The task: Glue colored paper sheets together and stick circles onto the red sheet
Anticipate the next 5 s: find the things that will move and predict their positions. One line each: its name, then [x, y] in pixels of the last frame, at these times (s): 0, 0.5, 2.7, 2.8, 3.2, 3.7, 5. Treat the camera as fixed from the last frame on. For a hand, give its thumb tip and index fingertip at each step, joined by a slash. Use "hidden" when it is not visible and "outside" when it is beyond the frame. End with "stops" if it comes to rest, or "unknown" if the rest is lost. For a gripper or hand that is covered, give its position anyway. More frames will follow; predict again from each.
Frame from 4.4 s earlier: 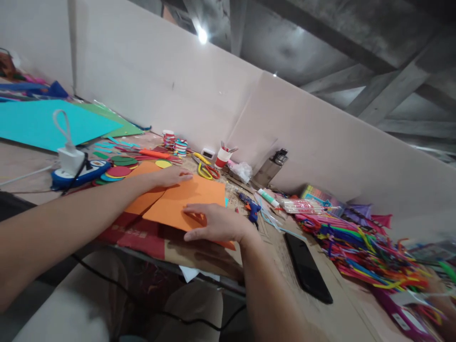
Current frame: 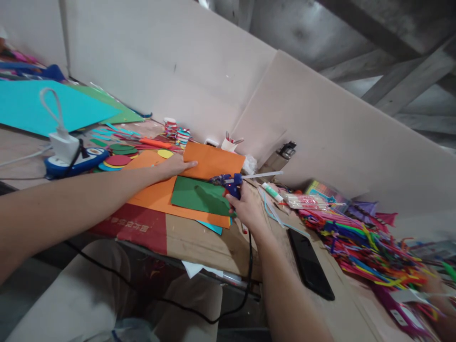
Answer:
blue hot glue gun: [232, 183] [230, 184] [220, 181] [216, 179] [218, 179] [207, 179] [228, 183]
left hand: [199, 164]/[195, 162] [200, 165]/[194, 164] [193, 171]/[183, 172] [195, 169]/[182, 172] [195, 168]/[184, 170] [193, 167]/[183, 171] [195, 167]/[188, 171]
right hand: [228, 193]/[230, 182] [229, 194]/[231, 185] [219, 190]/[219, 188] [214, 188]/[216, 185] [217, 188]/[220, 185] [206, 188]/[210, 182] [226, 191]/[228, 188]

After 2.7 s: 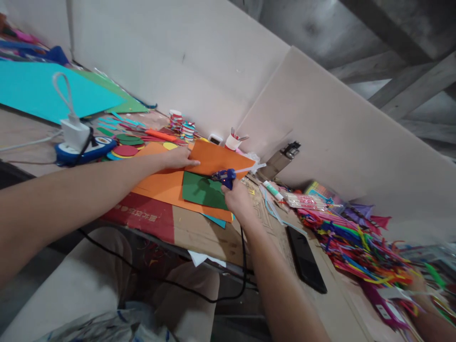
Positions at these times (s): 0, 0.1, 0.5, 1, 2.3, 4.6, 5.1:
blue hot glue gun: [226, 177] [222, 175] [224, 175] [214, 174] [233, 179] [249, 188] [244, 186]
right hand: [224, 186]/[224, 184] [219, 184]/[221, 180] [221, 184]/[224, 181] [211, 183]/[215, 178] [230, 187]/[232, 185] [245, 196]/[245, 191] [242, 194]/[242, 190]

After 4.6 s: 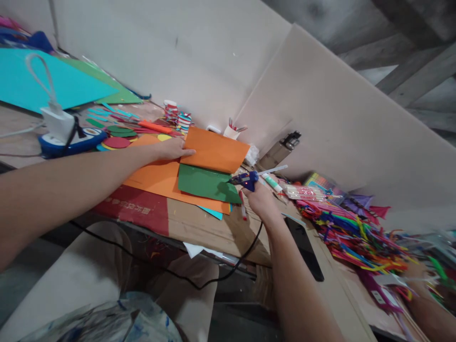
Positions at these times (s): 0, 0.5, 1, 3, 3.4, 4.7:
blue hot glue gun: [247, 180] [242, 177] [230, 173] [204, 167] [199, 161] [231, 174]
right hand: [243, 187]/[243, 182] [239, 186]/[240, 182] [229, 182]/[229, 178] [201, 178]/[203, 173] [197, 173]/[200, 169] [229, 184]/[230, 182]

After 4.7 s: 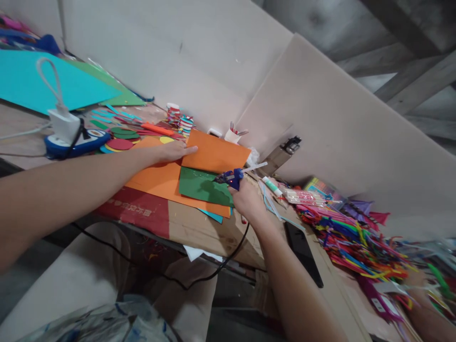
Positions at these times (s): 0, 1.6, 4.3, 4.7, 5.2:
orange paper sheet: [216, 154] [216, 156] [211, 171] [207, 171] [207, 171]
blue hot glue gun: [232, 178] [248, 184] hidden [265, 200] [265, 200]
left hand: [200, 150]/[198, 157] [201, 151]/[199, 159] [208, 173]/[209, 170] [205, 184]/[209, 170] [207, 185]/[208, 169]
right hand: [230, 187]/[231, 186] [245, 192]/[247, 186] unknown

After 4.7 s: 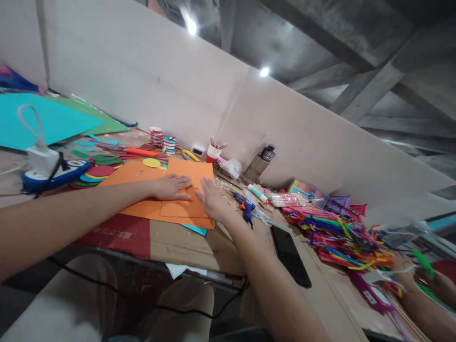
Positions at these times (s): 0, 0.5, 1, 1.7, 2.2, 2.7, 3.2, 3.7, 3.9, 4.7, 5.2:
orange paper sheet: [189, 187] [189, 187] [189, 187] [188, 188] [191, 181] [200, 167] [197, 175] [193, 174] [193, 174] [185, 200] [184, 204]
right hand: [198, 192]/[202, 182] [196, 192]/[204, 185] [196, 194]/[206, 186] [196, 193]/[206, 186] [197, 192]/[203, 188] [219, 178]/[217, 176] [221, 177]/[218, 181] [223, 174]/[214, 181] [223, 174]/[213, 183] [241, 170]/[228, 171] [240, 173]/[235, 181]

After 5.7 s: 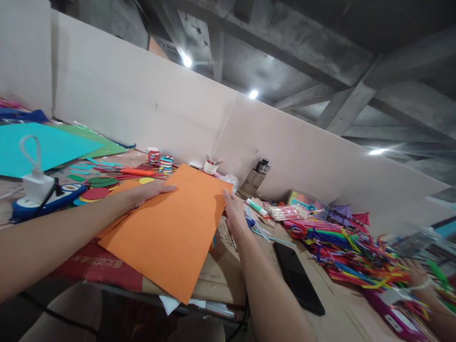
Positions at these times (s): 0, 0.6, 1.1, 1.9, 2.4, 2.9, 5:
orange paper sheet: [177, 223] [178, 220] [183, 221] [186, 202] [184, 210] [180, 209] [192, 203]
blue hot glue gun: [250, 222] [250, 222] [250, 222] [250, 222] [250, 222] [250, 222] [240, 217]
right hand: [224, 189]/[220, 192] [215, 193]/[212, 192] [217, 191]/[214, 190] [210, 200]/[207, 193] [204, 206]/[216, 191] [178, 245]/[178, 220] [240, 224]/[248, 226]

